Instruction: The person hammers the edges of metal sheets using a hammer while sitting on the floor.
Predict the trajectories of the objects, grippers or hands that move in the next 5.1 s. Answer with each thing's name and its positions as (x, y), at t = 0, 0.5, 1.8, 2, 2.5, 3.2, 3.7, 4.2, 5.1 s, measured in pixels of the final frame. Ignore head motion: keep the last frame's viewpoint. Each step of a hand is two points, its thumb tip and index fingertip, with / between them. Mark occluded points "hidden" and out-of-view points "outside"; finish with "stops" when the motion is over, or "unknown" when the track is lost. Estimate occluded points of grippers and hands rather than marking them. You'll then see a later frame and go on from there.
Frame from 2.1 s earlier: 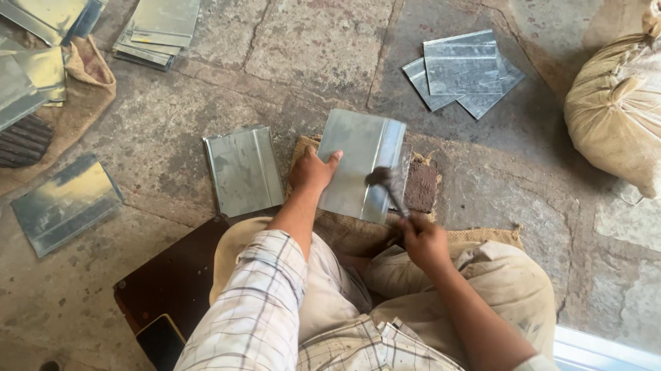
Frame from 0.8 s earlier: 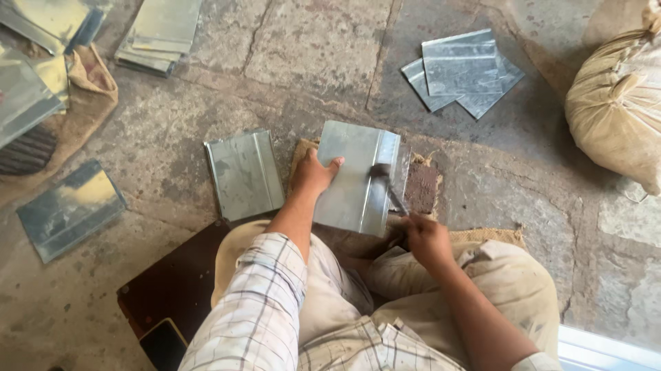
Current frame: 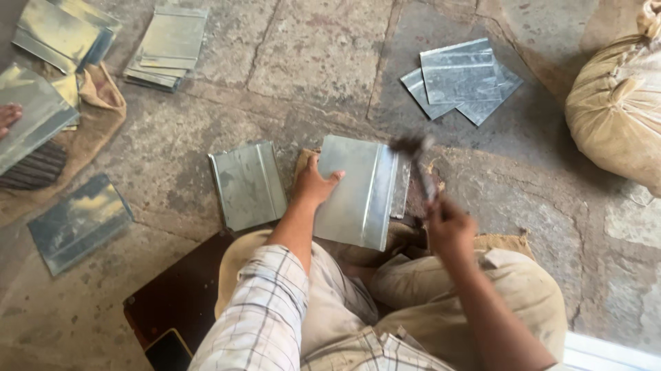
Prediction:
hammer: (420, 170) (427, 192) (420, 178) (428, 139) (397, 161) (424, 213) (421, 211) (432, 218) (460, 228)
ridged metal sheet: (354, 192) (353, 196) (349, 199) (348, 198) (346, 197) (343, 171) (449, 37) (451, 65) (451, 65)
left hand: (345, 171)/(315, 151) (341, 171)/(317, 147) (338, 171)/(315, 147) (337, 169)/(307, 144) (335, 171)/(302, 147) (313, 151)/(315, 163) (403, 134)/(404, 135) (250, 152)/(251, 159) (291, 200)/(292, 195)
right hand: (431, 205)/(433, 201) (431, 206)/(427, 213) (428, 193)/(425, 194) (438, 175)/(434, 183) (406, 189)/(411, 180) (417, 230)/(421, 227) (407, 227)/(416, 228) (413, 236)/(421, 232) (447, 250)/(465, 242)

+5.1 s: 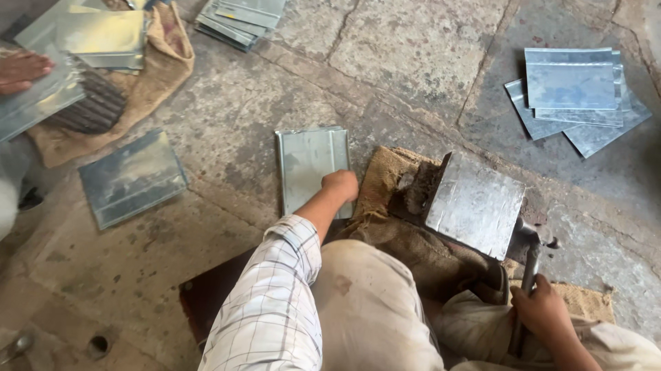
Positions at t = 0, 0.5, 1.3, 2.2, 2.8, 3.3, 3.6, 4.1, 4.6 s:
hammer: (531, 266) (518, 267) (509, 245) (472, 238) (494, 245) outside (527, 220) (475, 231) (646, 345)
ridged metal sheet: (313, 168) (329, 151) (423, 189) (430, 155) (427, 155) (425, 157) (424, 155) (426, 157) (430, 160)
left hand: (349, 194)/(349, 188) (366, 151)/(355, 158) (400, 176)/(371, 167) (405, 150)/(377, 137) (399, 148)/(375, 142) (397, 148)/(374, 145) (399, 147)/(374, 143) (401, 148)/(374, 143) (403, 150)/(378, 147)
right hand: (512, 286)/(531, 281) (501, 279)/(522, 269) (501, 240)/(493, 248) (484, 263)/(486, 263) (501, 265)/(495, 257) (561, 295)/(551, 283) (526, 249)/(517, 262) (485, 256)/(480, 255) (566, 295)/(549, 284)

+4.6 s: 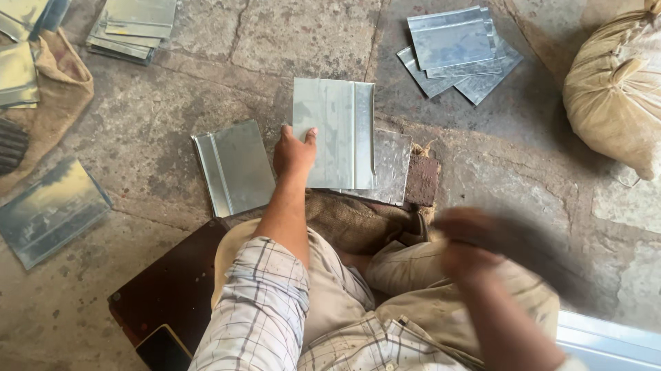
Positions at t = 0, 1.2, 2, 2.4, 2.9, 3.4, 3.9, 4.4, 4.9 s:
hammer: (522, 247) (602, 268) (399, 186) (607, 233) (507, 137) (407, 179) (514, 236) (609, 227) (558, 142)
ridged metal sheet: (334, 133) (339, 141) (342, 145) (343, 153) (344, 158) (343, 160) (344, 166) (344, 172) (342, 173)
left hand: (314, 130)/(293, 132) (318, 131)/(300, 137) (319, 132)/(302, 139) (322, 136)/(302, 137) stops
right hand: (459, 223)/(448, 218) (540, 235)/(516, 212) (415, 203)/(418, 215) (604, 235)/(569, 223) (484, 187)/(478, 199) (418, 204)/(417, 215) (450, 207)/(444, 203) (634, 247)/(596, 227) (532, 186)/(512, 175)

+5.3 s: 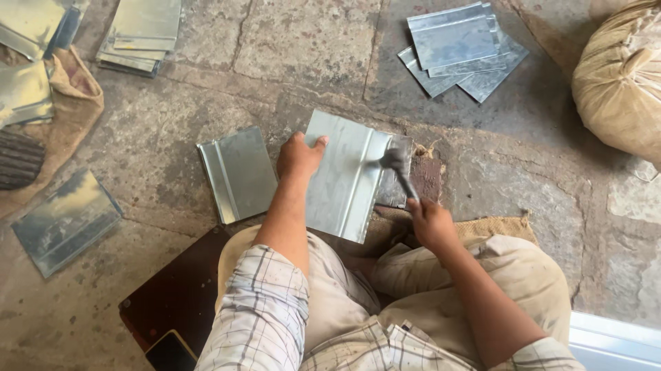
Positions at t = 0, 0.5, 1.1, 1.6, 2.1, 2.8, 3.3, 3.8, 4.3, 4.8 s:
hammer: (402, 178) (601, 249) (621, 212) (553, 110) (418, 146) (479, 115) (424, 132) (402, 157) (541, 152) (597, 106)
right hand: (417, 195)/(417, 203) (581, 214)/(544, 208) (626, 210)/(581, 201) (547, 146)/(514, 157) (430, 167)/(424, 188) (486, 148)/(463, 166) (434, 160)/(429, 182) (421, 167)/(418, 186) (499, 171)/(471, 173) (557, 161)/(519, 168)

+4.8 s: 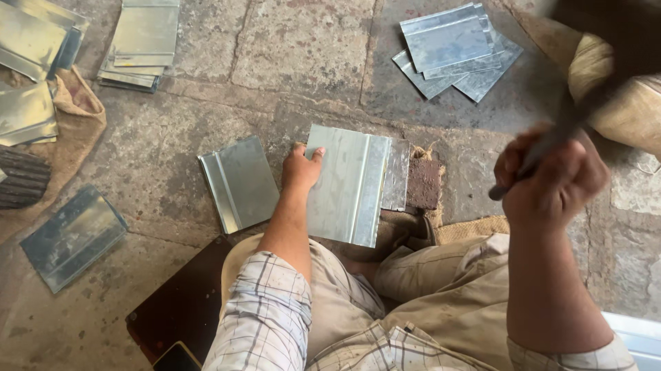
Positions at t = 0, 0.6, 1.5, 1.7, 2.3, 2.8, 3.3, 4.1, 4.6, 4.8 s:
hammer: (589, 103) (591, 95) (432, 177) (470, 107) (439, 140) (407, 180) (484, 179) (417, 170) (426, 177) (434, 144)
ridged metal sheet: (347, 185) (347, 185) (348, 182) (346, 180) (345, 179) (343, 178) (343, 176) (341, 172) stops
left hand: (322, 150)/(307, 149) (322, 149)/(306, 149) (321, 148)/(305, 148) (320, 146)/(302, 145) (318, 147)/(301, 146) (317, 144)/(299, 142) (315, 143)/(298, 142) (313, 142)/(301, 144) stops
right hand: (553, 159)/(516, 168) (568, 144)/(533, 156) (445, 193)/(437, 201) (478, 163)/(481, 142) (453, 177)/(456, 163) (422, 200)/(420, 200) (473, 193)/(465, 184) (426, 198)/(427, 210) (426, 200)/(430, 196) (446, 181)/(442, 187)

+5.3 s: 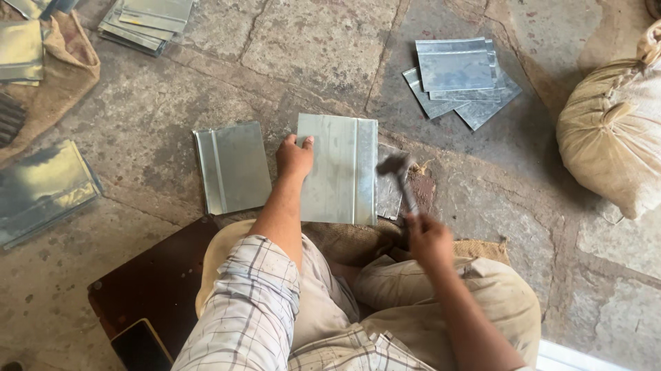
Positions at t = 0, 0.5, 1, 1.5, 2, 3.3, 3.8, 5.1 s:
hammer: (404, 188) (433, 197) (556, 188) (509, 150) (450, 159) (472, 155) (402, 175) (443, 181)
ridged metal sheet: (337, 169) (338, 169) (337, 166) (335, 164) (334, 162) (327, 158) (324, 158) (322, 156)
left hand: (312, 134)/(295, 132) (313, 135)/(297, 133) (308, 132)/(296, 124) (304, 131)/(294, 123) (301, 132)/(290, 124) (293, 129)/(283, 123) stops
right hand: (409, 214)/(410, 223) (433, 217)/(426, 216) (512, 231)/(495, 212) (489, 210)/(482, 193) (456, 200)/(459, 189) (471, 202)/(460, 202) (418, 210)/(416, 204) (446, 226)/(444, 216)

